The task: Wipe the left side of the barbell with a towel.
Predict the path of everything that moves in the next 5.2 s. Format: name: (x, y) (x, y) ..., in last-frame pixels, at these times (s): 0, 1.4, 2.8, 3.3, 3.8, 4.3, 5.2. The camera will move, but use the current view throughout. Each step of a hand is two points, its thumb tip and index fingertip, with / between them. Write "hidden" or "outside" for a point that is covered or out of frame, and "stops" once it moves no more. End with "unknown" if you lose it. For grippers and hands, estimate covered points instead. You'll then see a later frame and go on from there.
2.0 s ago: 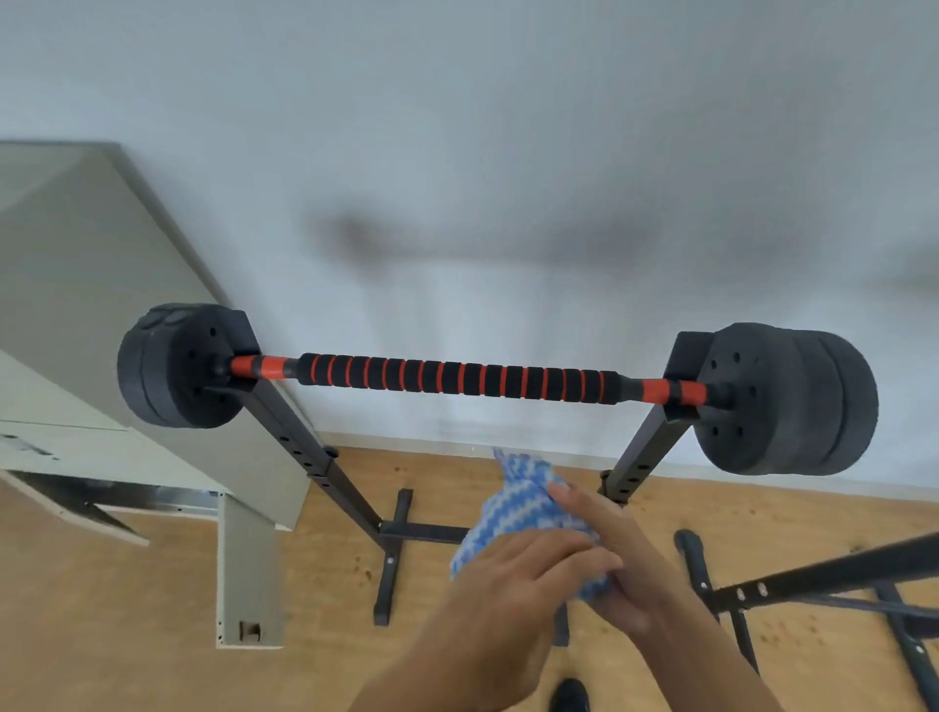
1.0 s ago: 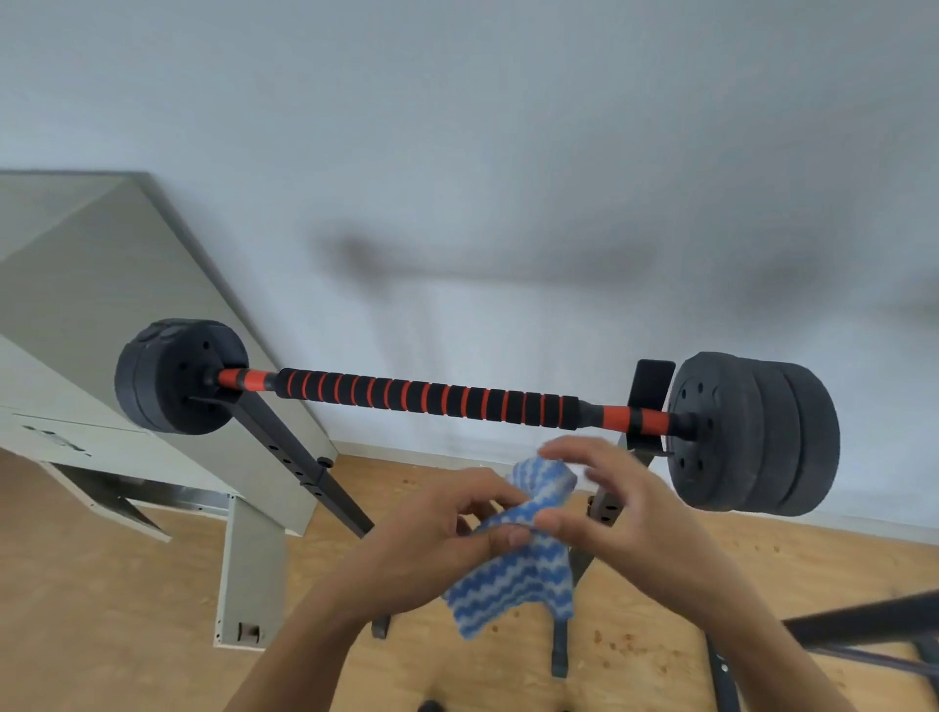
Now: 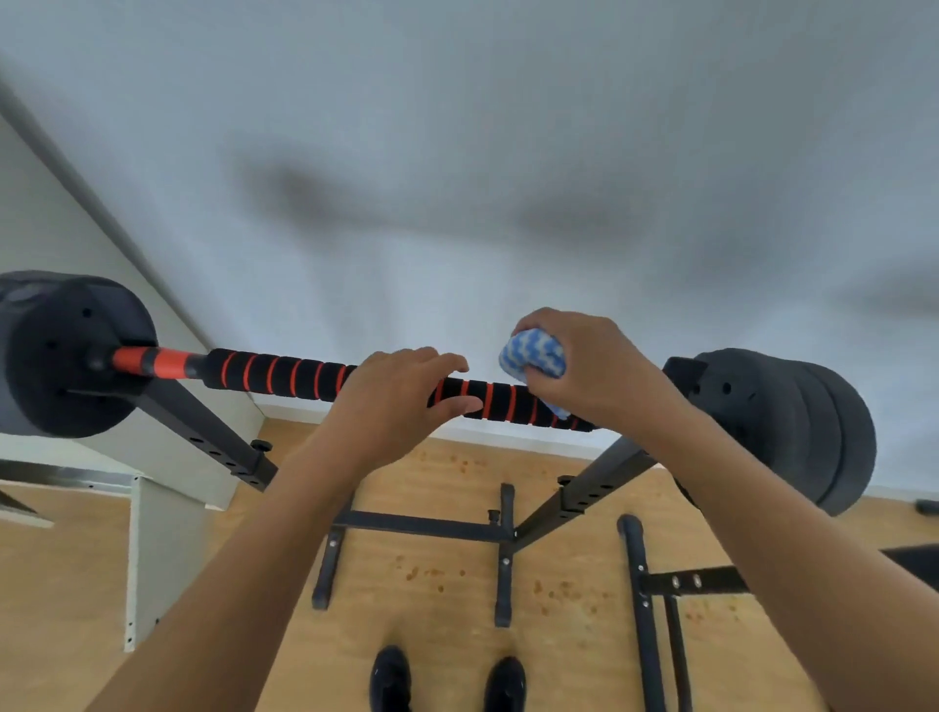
blue and white zigzag towel: (536, 358) (515, 392) (511, 401) (511, 394) (511, 394) (541, 396) (532, 401)
left hand: (479, 397)/(460, 368) (437, 367)/(427, 392) (414, 386)/(413, 361) (468, 416)/(426, 382) (462, 397)/(436, 375) (461, 373)/(448, 377) (485, 394)/(469, 404)
right hand: (527, 367)/(516, 344) (497, 403)/(492, 387) (501, 416)/(488, 395) (503, 408)/(495, 382) (502, 402)/(495, 379) (527, 397)/(517, 389) (529, 411)/(523, 400)

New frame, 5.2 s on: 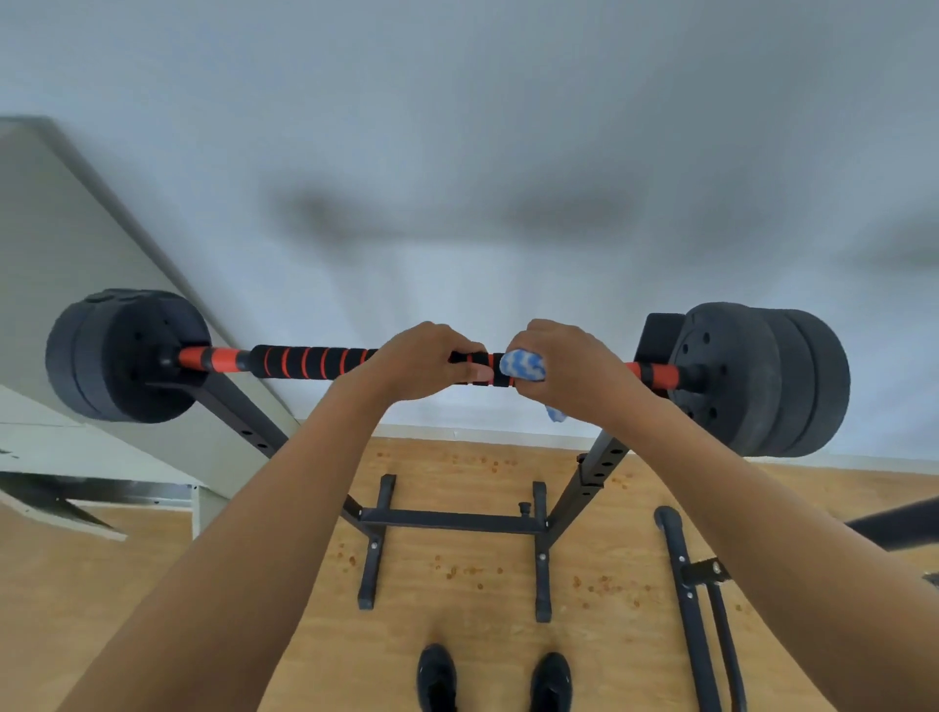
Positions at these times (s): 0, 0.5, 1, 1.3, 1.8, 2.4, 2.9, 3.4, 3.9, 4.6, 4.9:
blue and white zigzag towel: (527, 367) (524, 362) (523, 365) (524, 390) (520, 376) (528, 349) (521, 380) (520, 367) (529, 407) (543, 354) (543, 366)
left hand: (486, 367)/(473, 378) (478, 361)/(436, 373) (469, 369)/(453, 362) (441, 358)/(449, 340) (444, 373)/(454, 376) (472, 360)/(466, 374) (464, 357)/(457, 378) (448, 373)/(453, 372) (474, 347)/(468, 377) (494, 361)/(476, 365) (493, 352)/(470, 373)
right hand: (525, 375)/(519, 368) (521, 370)/(515, 353) (517, 368)/(512, 349) (522, 397)/(514, 370) (518, 383)/(516, 358) (528, 359)/(528, 352) (515, 386)/(510, 362) (516, 370)/(516, 354) (526, 414)/(516, 389) (550, 362)/(556, 365) (536, 371)/(528, 360)

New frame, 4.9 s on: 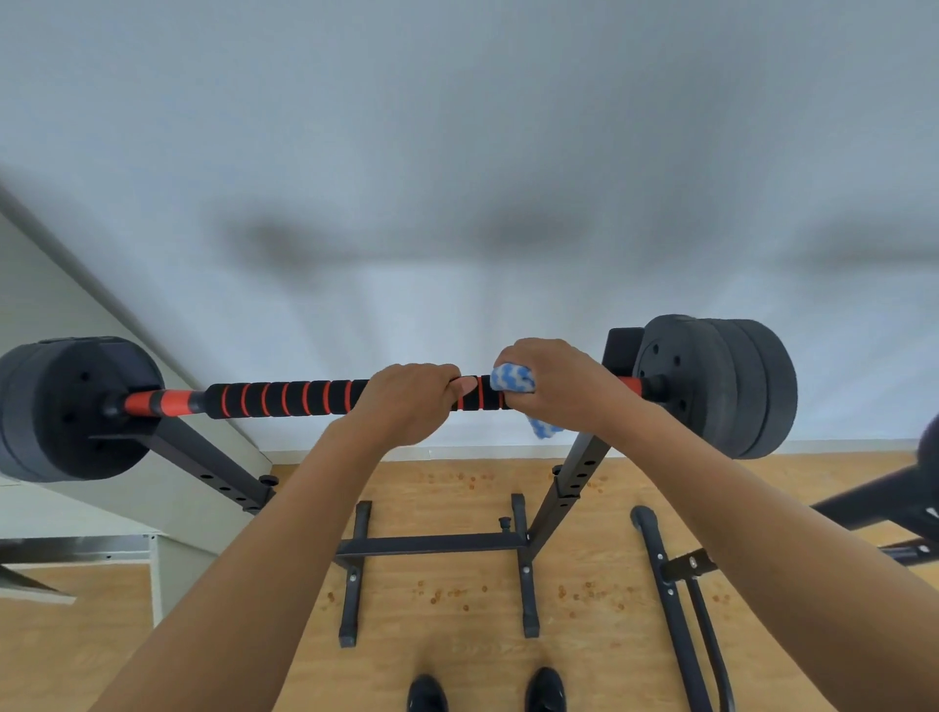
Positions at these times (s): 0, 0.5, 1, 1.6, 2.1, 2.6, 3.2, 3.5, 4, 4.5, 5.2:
blue and white zigzag towel: (516, 382) (518, 379) (519, 381) (519, 378) (516, 394) (518, 391) (523, 390) (516, 393) (524, 382) (521, 410) (537, 365)
left hand: (465, 370)/(444, 392) (474, 372)/(443, 393) (464, 403)/(445, 374) (474, 400)/(453, 376) (478, 396)/(452, 397) (478, 401)/(456, 383) (479, 382)/(445, 391) (451, 374)/(473, 353) (470, 408)/(463, 373) (470, 391)/(460, 403) (510, 400)/(497, 376)
right hand: (509, 387)/(501, 377) (517, 384)/(511, 377) (515, 387)/(510, 381) (519, 384)/(513, 377) (514, 400)/(502, 378) (518, 390)/(509, 374) (513, 397)/(505, 375) (511, 401)/(508, 373) (518, 381)/(509, 371) (514, 414)/(503, 394) (533, 368)/(541, 373)

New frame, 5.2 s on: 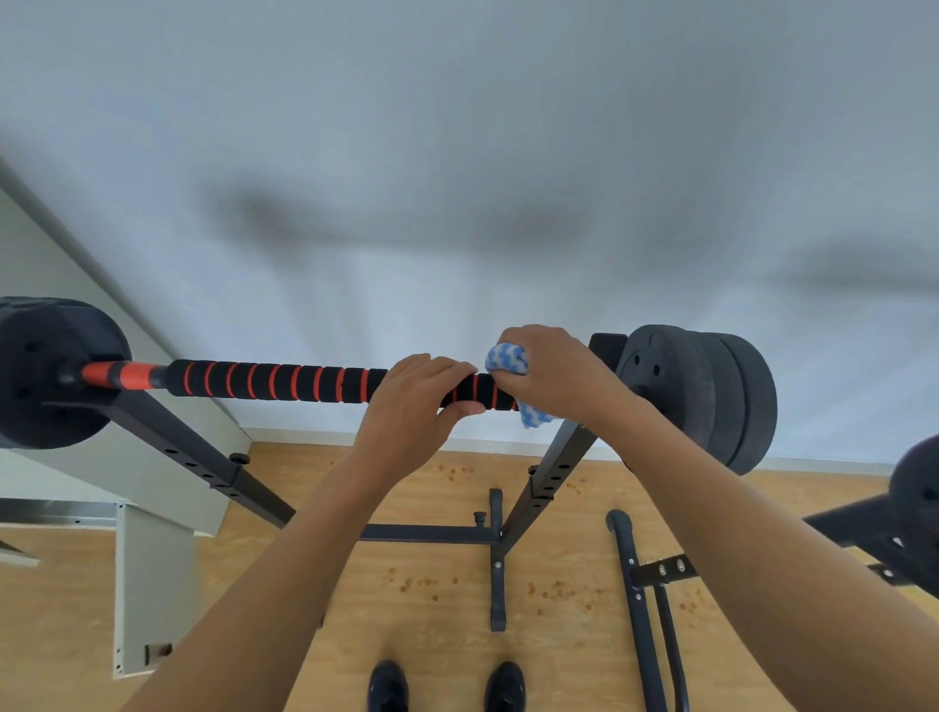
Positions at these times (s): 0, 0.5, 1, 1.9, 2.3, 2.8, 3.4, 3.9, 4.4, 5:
blue and white zigzag towel: (511, 366) (509, 389) (512, 387) (514, 386) (516, 375) (518, 381) (516, 386) (515, 381) (514, 383) (511, 388)
left hand: (480, 399)/(469, 373) (474, 374)/(463, 389) (452, 373)/(437, 379) (463, 372)/(421, 389) (422, 406)/(404, 371) (422, 373)/(404, 392) (442, 397)/(427, 373) (431, 406)/(437, 362) (438, 396)/(446, 376) (438, 387)/(438, 373)
right hand: (505, 369)/(514, 374) (500, 395)/(498, 383) (503, 392)/(494, 373) (504, 394)/(492, 376) (507, 382)/(497, 372) (511, 389)/(496, 379) (508, 392)/(494, 380) (505, 386)/(495, 374) (510, 392)/(500, 383) (503, 394)/(495, 374)

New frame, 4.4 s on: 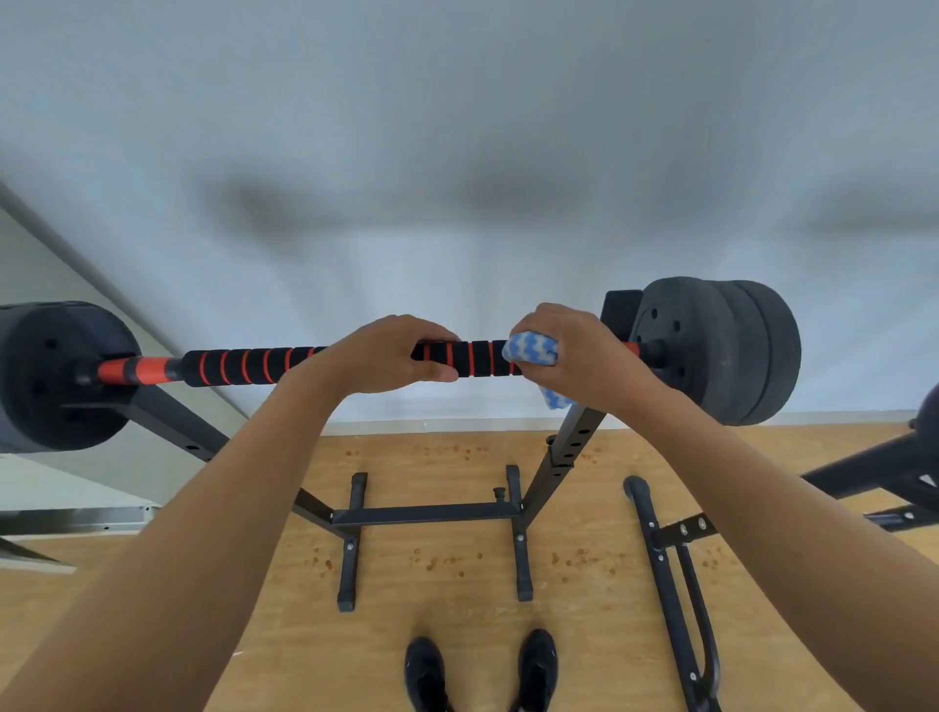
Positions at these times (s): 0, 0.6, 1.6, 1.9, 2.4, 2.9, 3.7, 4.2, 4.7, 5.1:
blue and white zigzag towel: (533, 351) (529, 356) (595, 336) (545, 347) (553, 357) (544, 350) (547, 358) (546, 347) (554, 378) (537, 352)
left hand: (456, 371)/(462, 351) (455, 362)/(454, 349) (510, 365)/(503, 336) (509, 372)/(501, 338) (512, 360)/(501, 345) (490, 367)/(474, 346) (467, 368)/(463, 358) (485, 375)/(477, 337) (491, 350)/(485, 363) (489, 370)/(491, 342)
right hand: (529, 360)/(518, 353) (522, 363)/(512, 344) (567, 314)/(568, 314) (537, 346)/(548, 350) (555, 358)/(547, 362) (541, 350)/(544, 350) (544, 358)/(537, 348) (542, 348)/(536, 337) (547, 379)/(537, 361) (540, 356)/(539, 348)

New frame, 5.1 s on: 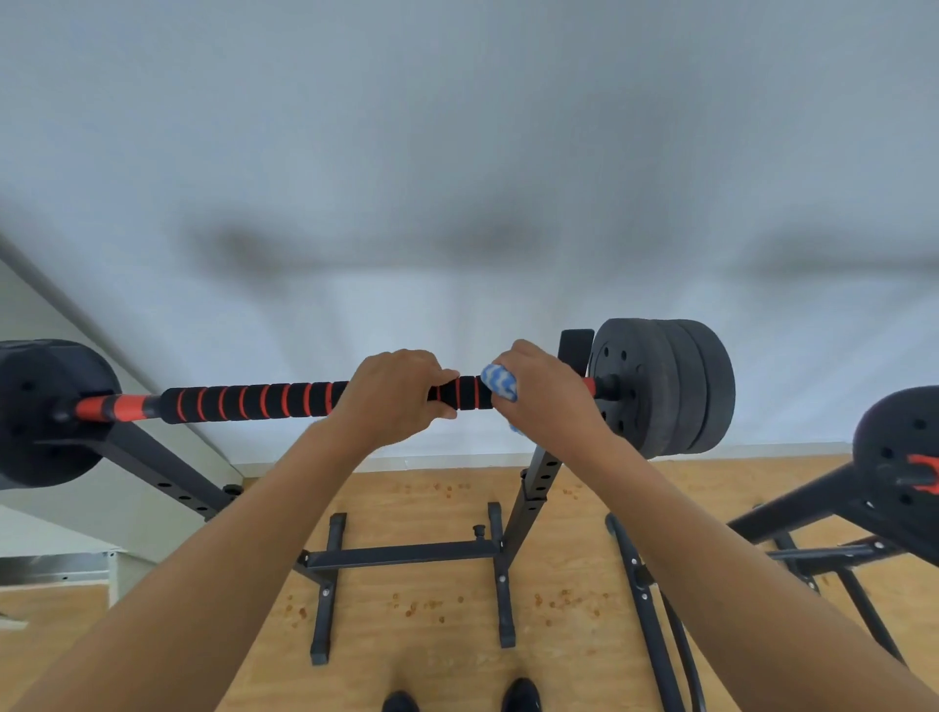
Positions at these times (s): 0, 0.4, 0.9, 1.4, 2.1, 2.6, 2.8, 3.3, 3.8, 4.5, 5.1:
blue and white zigzag towel: (500, 383) (506, 398) (505, 394) (529, 414) (522, 389) (566, 380) (535, 388) (559, 377) (568, 375) (526, 383) (560, 386)
black and red barbell with striped foam grip: (339, 398) (339, 396) (342, 398) (339, 396) (342, 398) (346, 398) (342, 396) (346, 396) (352, 397) (350, 396) (358, 394)
left hand: (457, 401)/(460, 374) (458, 394)/(458, 388) (460, 395)/(449, 382) (460, 376)/(450, 389) (487, 383)/(460, 388) (500, 403)/(462, 382) (497, 397)/(461, 379) (500, 402)/(466, 382) (504, 391)/(465, 400) (480, 406)/(454, 382) (543, 384)/(517, 400)
right hand: (503, 386)/(502, 380) (506, 400)/(509, 392) (505, 394)/(502, 382) (513, 412)/(514, 386) (543, 403)/(500, 358) (573, 395)/(563, 380) (530, 405)/(520, 402) (548, 393)/(562, 357) (554, 395)/(572, 360) (522, 410)/(524, 374) (576, 408)/(569, 374)

